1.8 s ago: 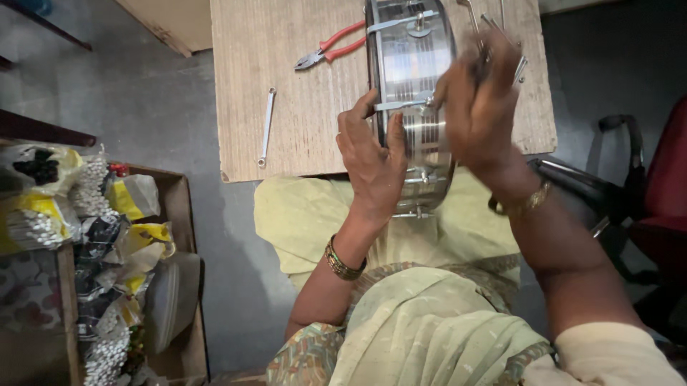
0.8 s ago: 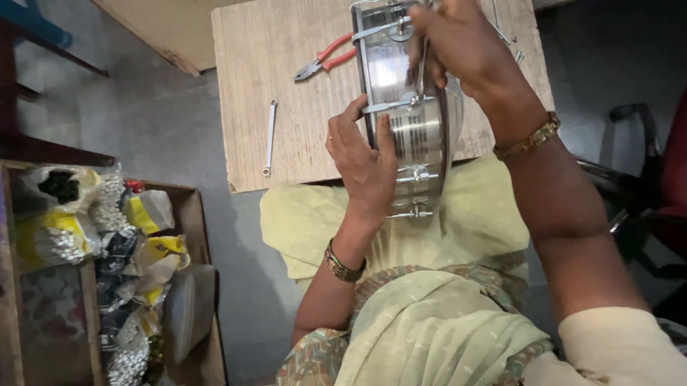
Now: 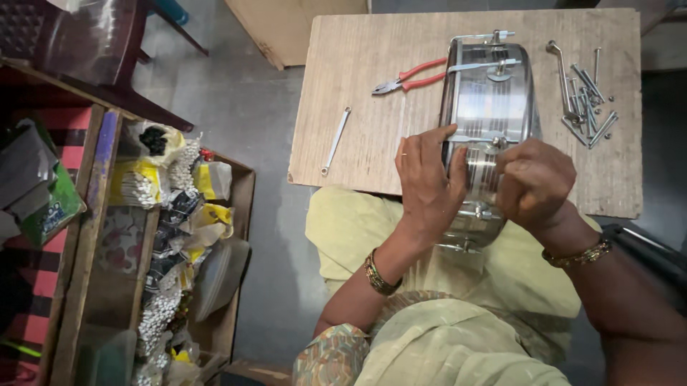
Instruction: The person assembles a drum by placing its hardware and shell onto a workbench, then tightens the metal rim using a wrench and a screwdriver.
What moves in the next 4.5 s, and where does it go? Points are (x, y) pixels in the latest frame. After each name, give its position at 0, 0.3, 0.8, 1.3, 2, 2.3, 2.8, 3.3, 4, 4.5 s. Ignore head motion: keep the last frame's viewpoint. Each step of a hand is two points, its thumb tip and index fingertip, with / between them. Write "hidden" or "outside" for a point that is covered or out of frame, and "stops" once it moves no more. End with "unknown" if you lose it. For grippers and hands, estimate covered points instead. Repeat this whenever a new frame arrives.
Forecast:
chrome snare drum: (486, 139) (485, 142) (490, 143) (488, 143) (481, 151) (483, 156) (487, 155) (478, 157) (473, 156) (482, 159)
steel open-ended wrench: (513, 157) (515, 165) (556, 129) (529, 99) (517, 99) (513, 102) (511, 109) (505, 115) (522, 170) (515, 135)
left hand: (463, 151)/(448, 126) (459, 118)/(430, 80) (482, 108)/(462, 62) (476, 108)/(453, 59) (470, 110)/(456, 64) (472, 112)/(461, 68) (475, 115)/(464, 68) (467, 130)/(451, 80) (457, 132)/(447, 80) (472, 145)/(463, 89)
right hand: (509, 157)/(519, 163) (505, 164)/(518, 173) (545, 120)/(562, 104) (523, 75)/(534, 57) (516, 66)/(516, 48) (515, 68)/(511, 50) (509, 69)/(506, 52) (499, 83)/(496, 68) (516, 166)/(535, 155) (517, 101)/(519, 74)

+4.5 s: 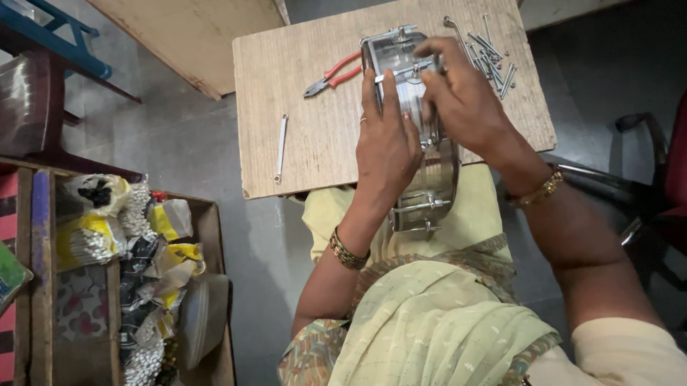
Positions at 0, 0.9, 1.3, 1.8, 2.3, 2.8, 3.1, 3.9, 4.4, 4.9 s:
steel open-ended wrench: (437, 103) (471, 104) (458, 110) (472, 161) (444, 116) (472, 137) (458, 108) (445, 114) (473, 165) (487, 106)
left hand: (406, 120)/(383, 71) (406, 120)/(391, 70) (410, 128)/(396, 75) stops
right hand: (431, 72)/(425, 49) (460, 101)/(467, 73) (456, 93)/(458, 67) (474, 147)/(483, 141) (439, 88)/(435, 65) (468, 128)/(476, 109) (454, 81)/(450, 58) (439, 86)/(434, 63) (468, 148)/(476, 141) (475, 97)/(481, 70)

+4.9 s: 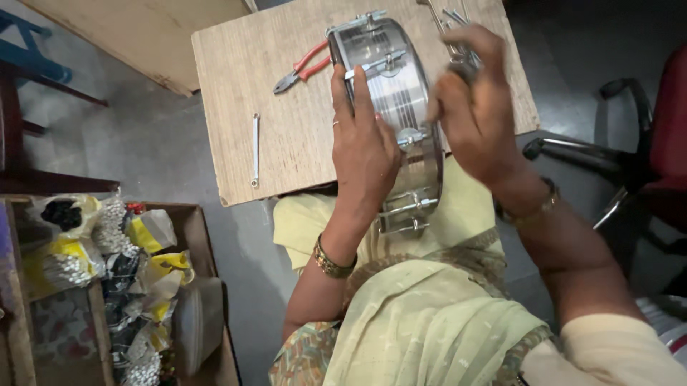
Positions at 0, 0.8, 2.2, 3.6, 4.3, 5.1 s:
steel open-ended wrench: (455, 86) (458, 77) (479, 110) (389, 198) (469, 89) (440, 56)
left hand: (379, 117)/(356, 65) (376, 114)/(352, 61) (379, 152)/(342, 109) (390, 168)/(367, 126) (380, 150)/(362, 93) (381, 156)/(362, 103)
right hand: (442, 78)/(445, 48) (450, 68)/(461, 38) (479, 88)/(485, 64) (374, 212)/(387, 227) (472, 79)/(495, 58) (445, 21)/outside

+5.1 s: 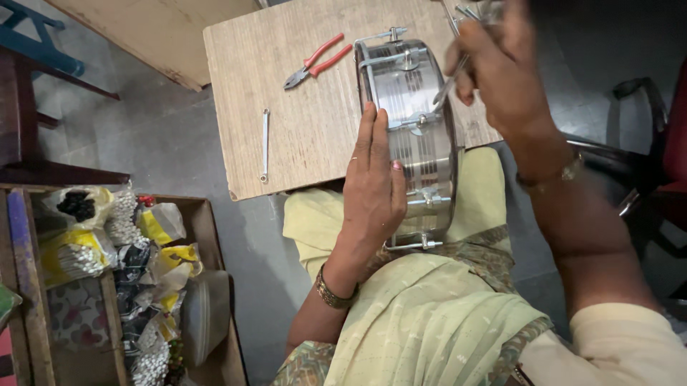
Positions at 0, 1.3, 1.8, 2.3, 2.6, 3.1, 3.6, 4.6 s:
chrome snare drum: (412, 139) (404, 152) (404, 150) (404, 150) (402, 148) (400, 142) (405, 140) (408, 139)
steel open-ended wrench: (459, 66) (412, 99) (434, 118) (474, 133) (434, 139) (446, 172) (452, 117) (443, 122)
left hand: (395, 166)/(379, 112) (386, 187)/(373, 140) (391, 188)/(378, 142) (388, 196)/(378, 154) (389, 198)/(382, 157) (401, 194)/(392, 169) (404, 176)/(396, 164) (410, 170)/(409, 161)
right hand: (467, 32)/outside (396, 71)/(384, 46) (418, 106)/(420, 71) (463, 122)/(471, 94) (427, 133)/(426, 104) (443, 164)/(450, 156) (448, 106)/(443, 76) (439, 100)/(433, 73)

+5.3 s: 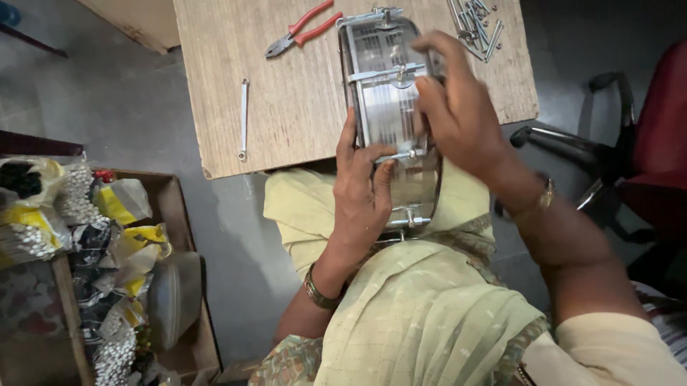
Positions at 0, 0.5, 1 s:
steel open-ended wrench: (428, 107) (441, 158) (452, 103)
right hand: (420, 86)/(416, 57) (435, 155)/(445, 143) (439, 96)/(443, 58)

